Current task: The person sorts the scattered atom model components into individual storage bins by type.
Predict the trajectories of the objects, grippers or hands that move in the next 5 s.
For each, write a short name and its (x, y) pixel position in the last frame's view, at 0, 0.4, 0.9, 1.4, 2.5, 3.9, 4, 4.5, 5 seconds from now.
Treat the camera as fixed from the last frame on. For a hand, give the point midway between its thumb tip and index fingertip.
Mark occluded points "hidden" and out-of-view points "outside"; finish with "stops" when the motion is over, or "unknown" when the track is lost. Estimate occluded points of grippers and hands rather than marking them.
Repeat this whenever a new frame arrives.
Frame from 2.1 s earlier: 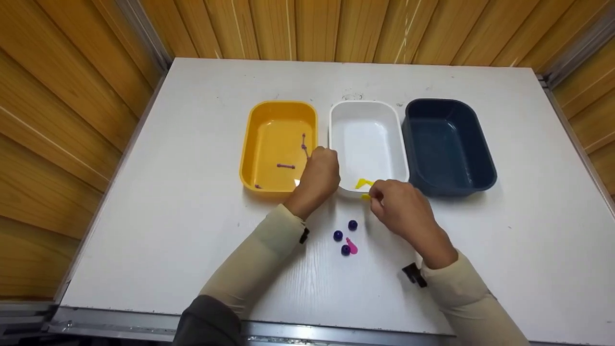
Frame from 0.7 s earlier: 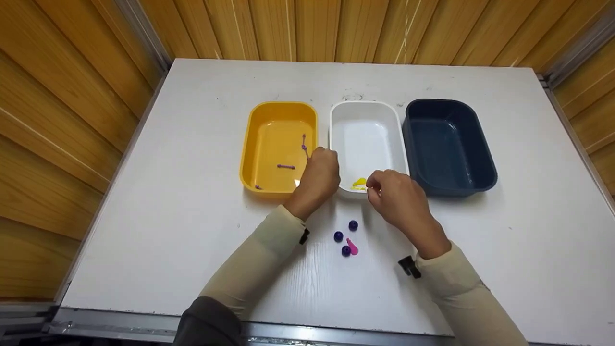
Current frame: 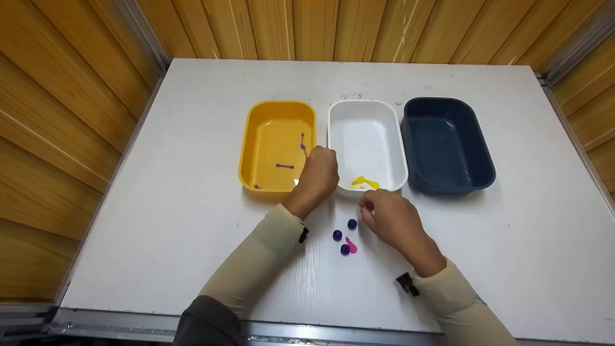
pink plastic orbital piece: (351, 245) (351, 245) (351, 245) (350, 243) (352, 236) (377, 182) (377, 183) (373, 188) (373, 188)
right hand: (369, 213) (365, 230) (361, 245) (358, 247) (364, 240) (390, 186) (390, 186) (395, 186) (411, 184)

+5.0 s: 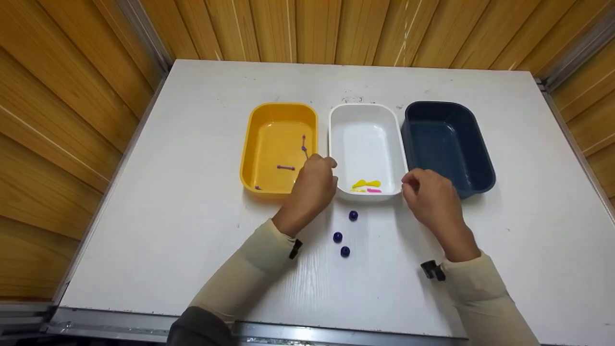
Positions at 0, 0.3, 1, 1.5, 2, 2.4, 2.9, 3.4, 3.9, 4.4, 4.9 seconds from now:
dark purple atom ball: (353, 215) (353, 215) (353, 215) hidden hidden hidden (379, 215) (401, 199) (416, 182) (432, 178) hidden
left hand: (340, 176) (349, 191) (357, 220) (355, 218) (354, 217) (361, 220) (381, 222) (407, 206) (423, 189) (437, 183) (435, 182)
right hand: (411, 187) (431, 182) (476, 178) (500, 175) stops

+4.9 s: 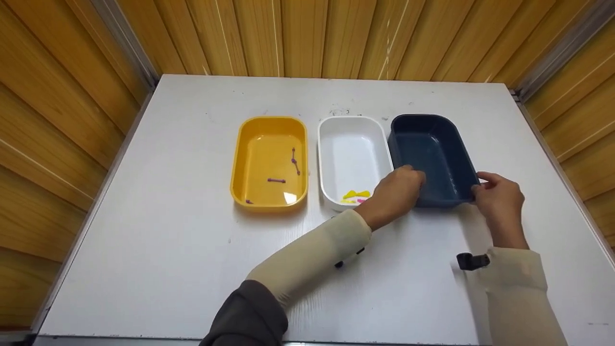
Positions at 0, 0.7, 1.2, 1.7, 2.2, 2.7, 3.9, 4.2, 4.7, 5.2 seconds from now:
dark purple atom ball: hidden hidden hidden hidden hidden hidden hidden (364, 224) (378, 210) (392, 200)
left hand: (423, 191) (400, 208) (370, 225) (352, 242) (336, 251) (334, 251) (358, 239) (371, 229) (381, 215) (397, 205)

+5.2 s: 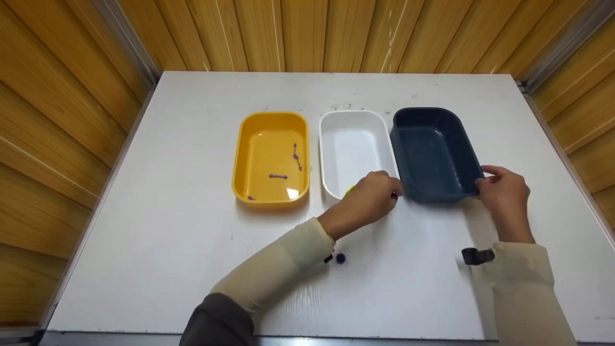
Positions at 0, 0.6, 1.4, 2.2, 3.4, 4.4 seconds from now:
dark purple atom ball: (394, 195) (416, 187) hidden (440, 137) stops
left hand: (400, 199) (422, 192) (430, 188) (412, 202) (351, 253) (343, 254)

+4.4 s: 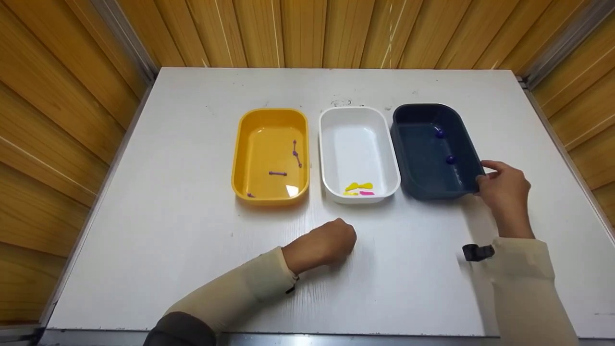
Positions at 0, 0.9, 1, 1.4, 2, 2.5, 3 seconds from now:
dark purple atom ball: hidden (364, 245) (367, 241) (384, 224) (399, 206) (413, 194) hidden
left hand: (343, 251) (362, 244) (365, 240) (387, 225) (400, 209) (417, 197) unknown

